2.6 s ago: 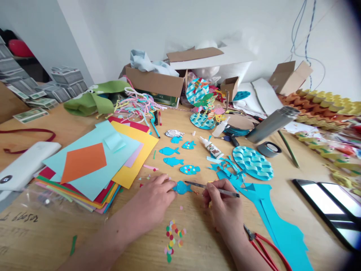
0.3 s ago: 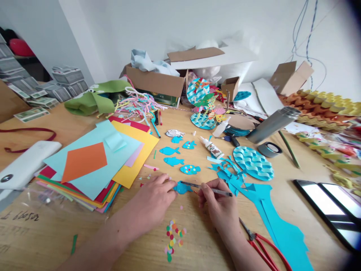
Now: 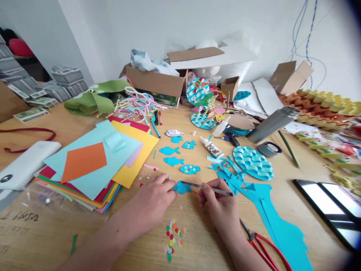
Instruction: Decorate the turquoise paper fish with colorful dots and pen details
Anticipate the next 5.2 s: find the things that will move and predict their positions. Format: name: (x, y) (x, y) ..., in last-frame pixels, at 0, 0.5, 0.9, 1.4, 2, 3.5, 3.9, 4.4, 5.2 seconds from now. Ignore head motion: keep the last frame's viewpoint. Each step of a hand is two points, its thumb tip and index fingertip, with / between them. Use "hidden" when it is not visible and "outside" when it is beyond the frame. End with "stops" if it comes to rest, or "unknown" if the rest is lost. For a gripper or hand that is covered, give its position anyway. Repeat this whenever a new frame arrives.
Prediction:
slim grey pen: (208, 187) (211, 188) (212, 188) (233, 198) (229, 195) (221, 186) (210, 172) (201, 192) (201, 192)
thin wooden stick: hidden hidden hidden hidden (241, 266) (241, 266) (241, 266) (241, 266) (249, 215)
left hand: (165, 196)/(176, 200) (166, 196)/(176, 200) (165, 196)/(177, 199) (166, 195)/(177, 198) (161, 194)/(176, 198) (143, 163)/(156, 158) (146, 165)/(158, 161) (149, 166)/(161, 163) (150, 167)/(162, 164)
right hand: (202, 181)/(206, 193) (204, 181)/(209, 192) (205, 181)/(209, 192) (222, 181)/(223, 190) (215, 179)/(211, 173) (211, 181)/(205, 168) (198, 181)/(200, 168) (236, 220)/(242, 230) (242, 223)/(236, 211)

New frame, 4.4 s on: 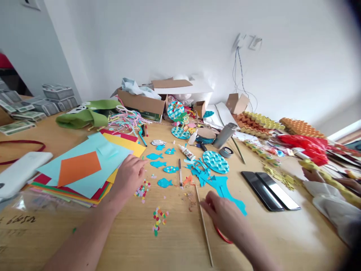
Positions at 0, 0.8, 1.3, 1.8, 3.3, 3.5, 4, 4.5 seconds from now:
thin wooden stick: (204, 224) (204, 186) (201, 173) (199, 174) (186, 175) (182, 175) stops
left hand: (140, 165)/(149, 163) (141, 167)/(150, 164) (138, 183)/(147, 188) (132, 191)/(143, 197) (135, 191)/(145, 196) (134, 192)/(142, 197) (135, 189)/(144, 192) (134, 191)/(142, 196)
right hand: (203, 200)/(206, 206) (201, 193)/(199, 188) (193, 164)/(188, 166) (189, 167)/(184, 169) (177, 170)/(170, 175) (174, 171)/(167, 178) stops

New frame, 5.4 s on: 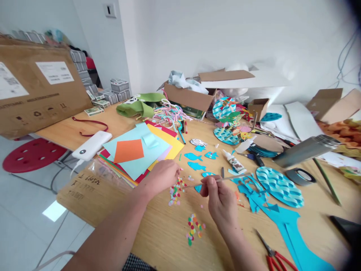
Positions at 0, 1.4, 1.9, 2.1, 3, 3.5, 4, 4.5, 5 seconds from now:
thin wooden stick: (218, 181) (215, 173) (232, 178) (232, 178) (232, 178) (231, 178) (231, 178) (232, 178) (239, 180)
left hand: (175, 171)/(180, 174) (174, 166)/(180, 168) (188, 185)/(195, 190) (189, 187)/(198, 193) (189, 190)/(198, 195) (189, 189)/(197, 195) (191, 186)/(200, 189) stops
right hand: (207, 176)/(199, 186) (207, 170)/(203, 181) (225, 174)/(219, 185) (224, 174)/(217, 184) (223, 174)/(216, 184) (222, 175)/(216, 185) (221, 175)/(215, 184) (222, 175)/(217, 186) (232, 174)/(224, 184)

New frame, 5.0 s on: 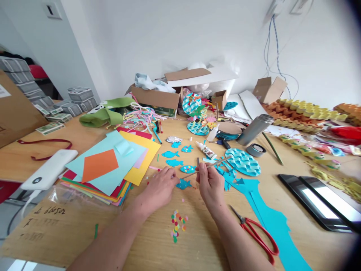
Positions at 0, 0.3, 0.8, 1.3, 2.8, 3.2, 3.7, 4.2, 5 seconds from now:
thin wooden stick: (206, 167) (213, 169) (197, 175) (191, 179) (214, 171) (210, 171) (206, 173) stops
left hand: (170, 184)/(180, 184) (167, 181)/(179, 180) (155, 156)/(151, 159) (148, 150)/(145, 164) (173, 170)/(171, 183) (179, 180)/(179, 185) (180, 182)/(181, 185) (181, 183)/(182, 187) (182, 184)/(182, 188)
right hand: (200, 163)/(197, 174) (207, 165)/(200, 173) (186, 175)/(182, 179) (178, 181)/(173, 182) (206, 168)/(203, 177) (200, 170)/(198, 178) (199, 170)/(196, 180) stops

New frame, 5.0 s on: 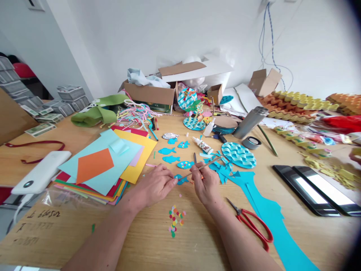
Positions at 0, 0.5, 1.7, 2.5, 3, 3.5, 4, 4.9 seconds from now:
thin wooden stick: (201, 168) (201, 168) (201, 168) (202, 167) (203, 169) (194, 175) (186, 176) (185, 176)
left hand: (178, 180)/(178, 184) (178, 180)/(179, 185) (178, 181)/(177, 185) (178, 181)/(177, 186) (153, 153)/(163, 159) (132, 146)/(148, 150) (125, 147)/(142, 153) (125, 148)/(142, 155)
right hand: (194, 166)/(193, 176) (193, 166)/(192, 177) (192, 166)/(192, 176) (193, 166)/(192, 176) (193, 167)/(189, 174) (180, 174)/(175, 175) (175, 176)/(171, 176) (175, 176)/(171, 177)

